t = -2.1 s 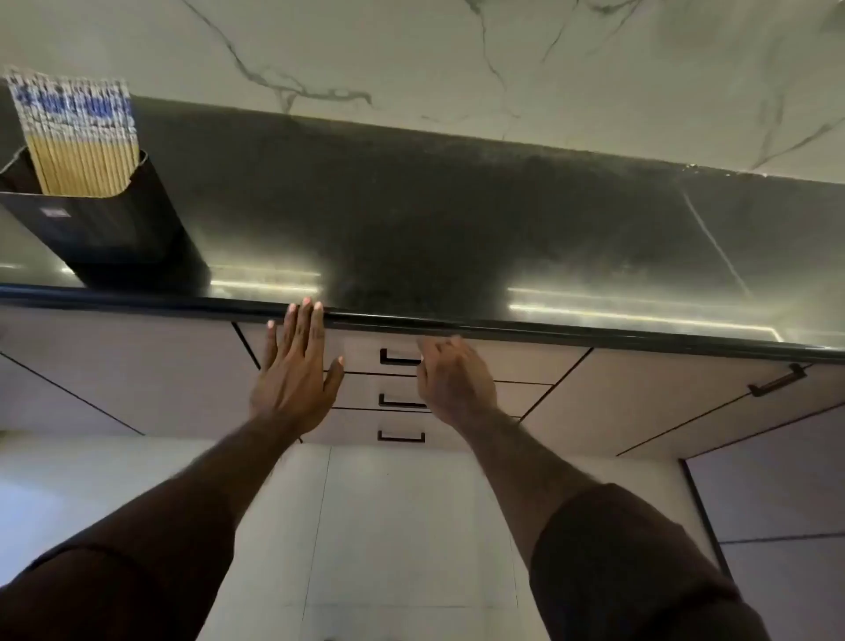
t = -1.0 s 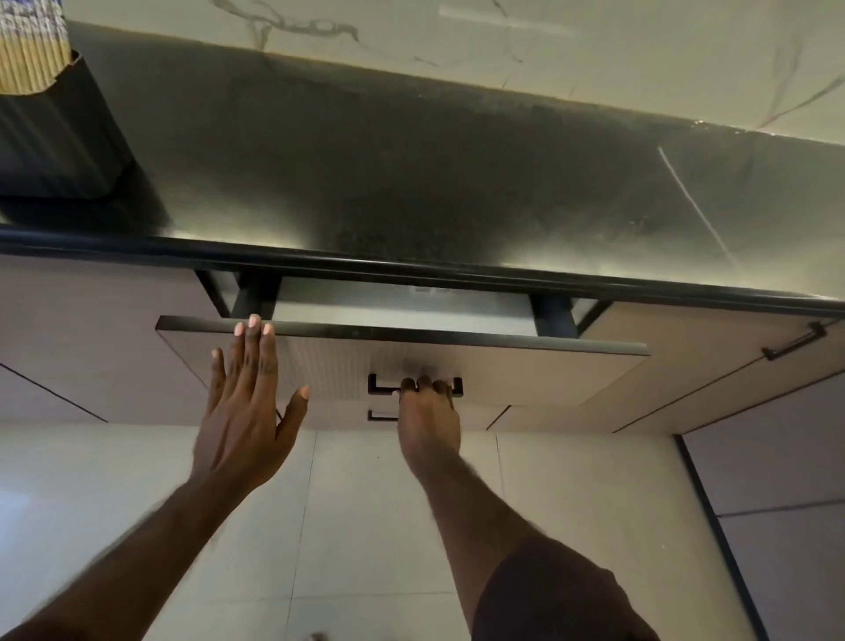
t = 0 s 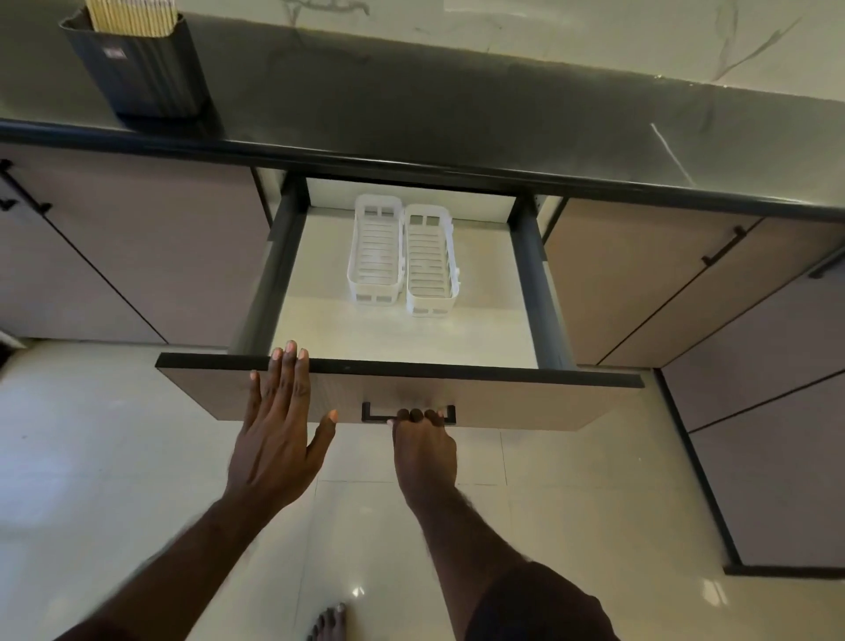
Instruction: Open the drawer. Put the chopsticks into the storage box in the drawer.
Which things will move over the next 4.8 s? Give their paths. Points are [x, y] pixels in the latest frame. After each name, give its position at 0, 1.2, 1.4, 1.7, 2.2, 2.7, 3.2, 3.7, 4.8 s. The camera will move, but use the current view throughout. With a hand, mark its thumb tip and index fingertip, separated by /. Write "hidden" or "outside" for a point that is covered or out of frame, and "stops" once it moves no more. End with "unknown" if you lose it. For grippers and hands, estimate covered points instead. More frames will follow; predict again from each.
kitchen drawer with black handle: [403, 317] [506, 340] stops
left hand: [335, 412]/[302, 353] outside outside outside outside outside outside outside outside
right hand: [389, 445]/[399, 424] outside outside outside outside outside outside outside outside/[15, 51]

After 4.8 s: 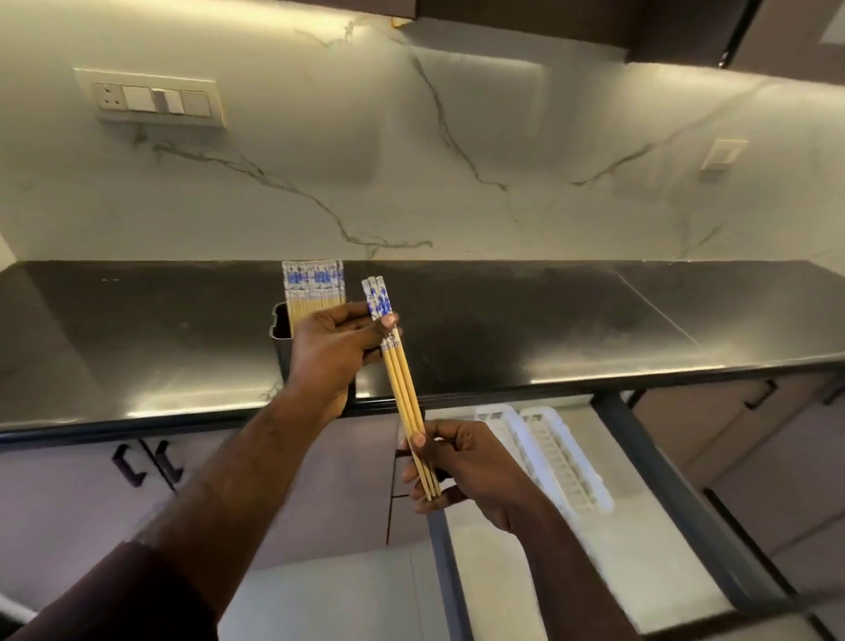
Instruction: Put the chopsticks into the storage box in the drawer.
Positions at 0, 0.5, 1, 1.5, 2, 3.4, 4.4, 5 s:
bunch of blue-patterned wooden chopsticks: [403, 386] [543, 456] [526, 476] [500, 473] [497, 469] hidden hidden hidden
left hand: [389, 320]/[385, 307] [538, 416]/[537, 411] [526, 454]/[515, 445] [511, 476]/[506, 453] [516, 483]/[507, 466] [239, 264]/[243, 240] [290, 281]/[279, 265] [285, 271]/[283, 260]
right hand: [412, 434]/[402, 445] [565, 493]/[561, 503] [545, 503]/[544, 507] [509, 489]/[512, 493] [517, 492]/[518, 489] [297, 298]/[287, 278] [293, 298]/[294, 287] [283, 298]/[282, 294]

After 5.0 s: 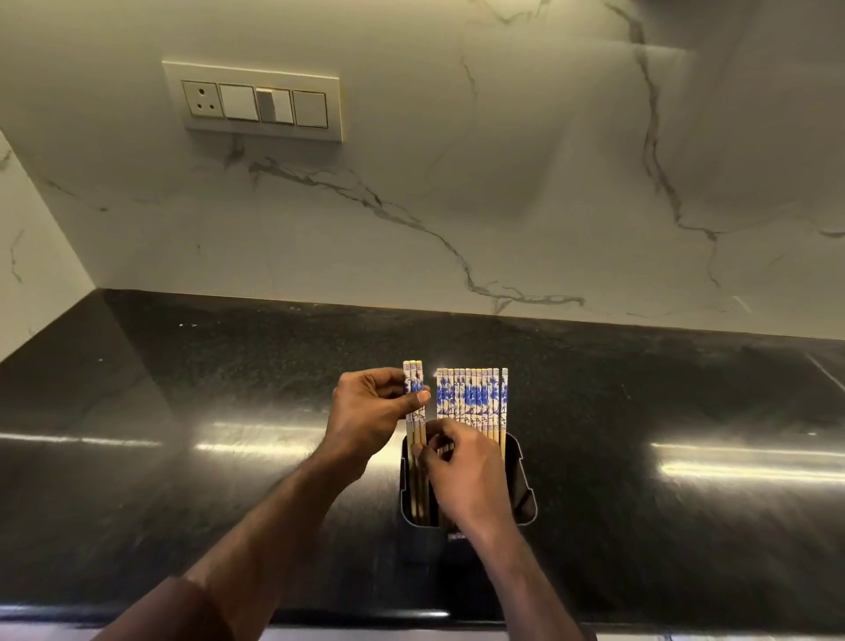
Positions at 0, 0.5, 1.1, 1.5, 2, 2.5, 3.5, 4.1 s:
bunch of blue-patterned wooden chopsticks: [417, 440] [409, 479] outside outside outside outside outside outside
left hand: [426, 398]/[425, 379] [426, 372]/[420, 309] outside/[754, 592] outside outside outside outside outside
right hand: [419, 439]/[415, 428] [419, 513]/[414, 487] outside outside outside outside outside outside

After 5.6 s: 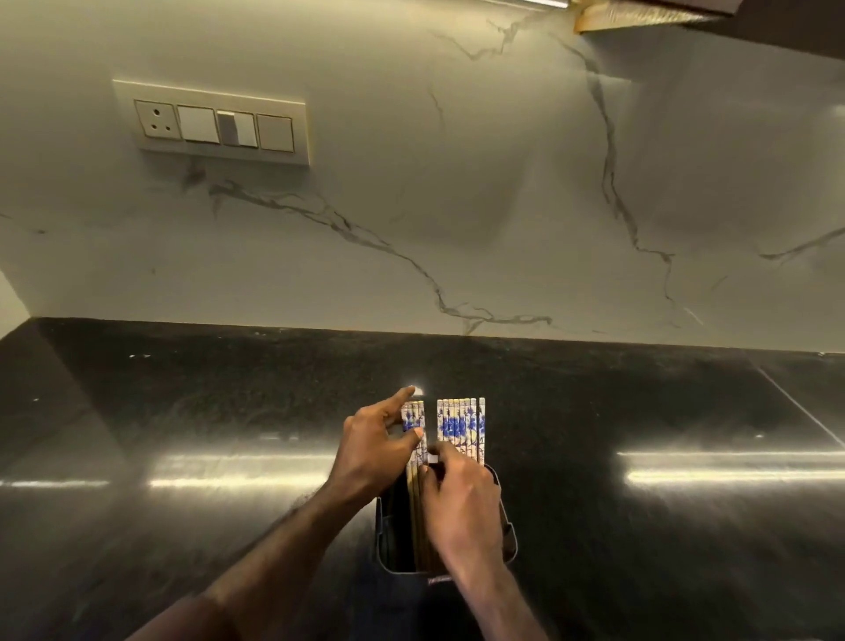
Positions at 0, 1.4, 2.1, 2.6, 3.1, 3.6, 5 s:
bunch of blue-patterned wooden chopsticks: [416, 476] [454, 414] outside outside outside outside outside
left hand: [419, 433]/[411, 383] [461, 324]/[473, 263] outside/[751, 628] outside outside outside outside
right hand: [424, 460]/[424, 433] [428, 477]/[420, 460] outside outside outside outside outside

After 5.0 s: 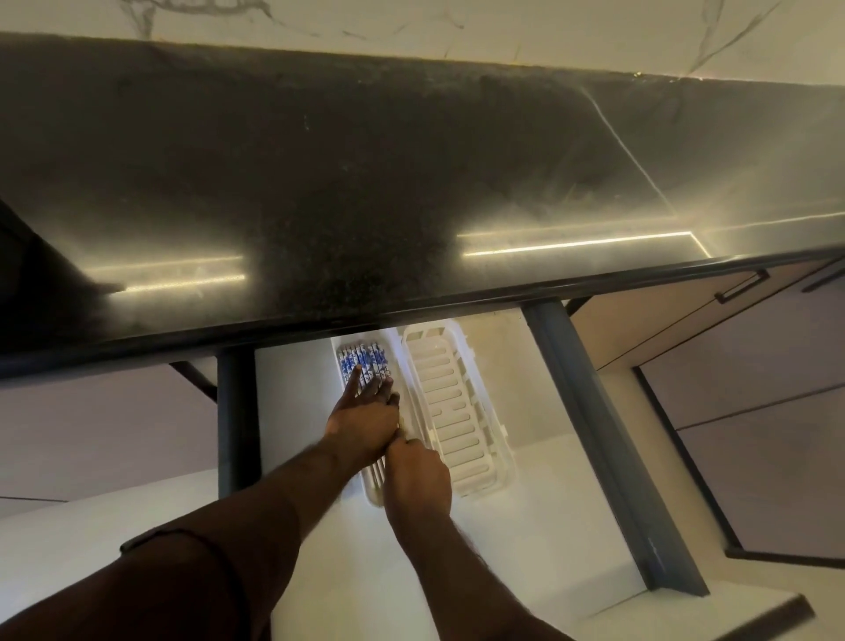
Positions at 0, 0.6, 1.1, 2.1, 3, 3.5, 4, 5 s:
left hand: [392, 426]/[397, 388] [397, 423]/[400, 354] unknown
right hand: [392, 458]/[394, 449] [394, 457]/[430, 388] unknown

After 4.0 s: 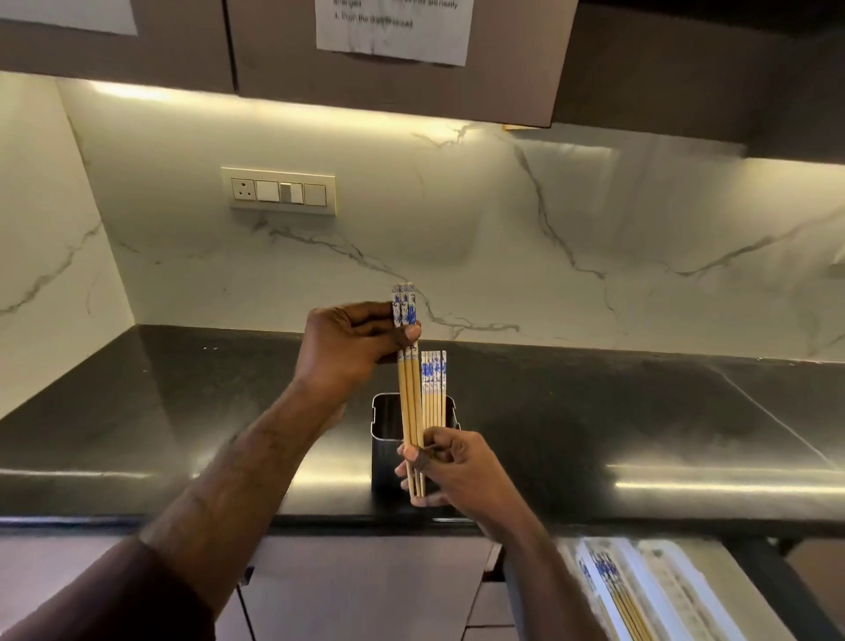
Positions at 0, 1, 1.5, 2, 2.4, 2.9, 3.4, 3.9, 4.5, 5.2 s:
bunch of blue-patterned wooden chopsticks: [411, 393] outside outside outside outside outside outside outside outside hidden
left hand: [414, 335]/[408, 311] outside [821, 598]/[809, 590] [745, 631]/[712, 601] [714, 638]/[691, 594] outside/[681, 629] outside/[692, 620] [820, 590]/[807, 561] outside [415, 458]/[404, 400]
right hand: [408, 452]/[400, 448] outside outside outside outside outside outside outside/[839, 598] outside [446, 472]/[447, 437]

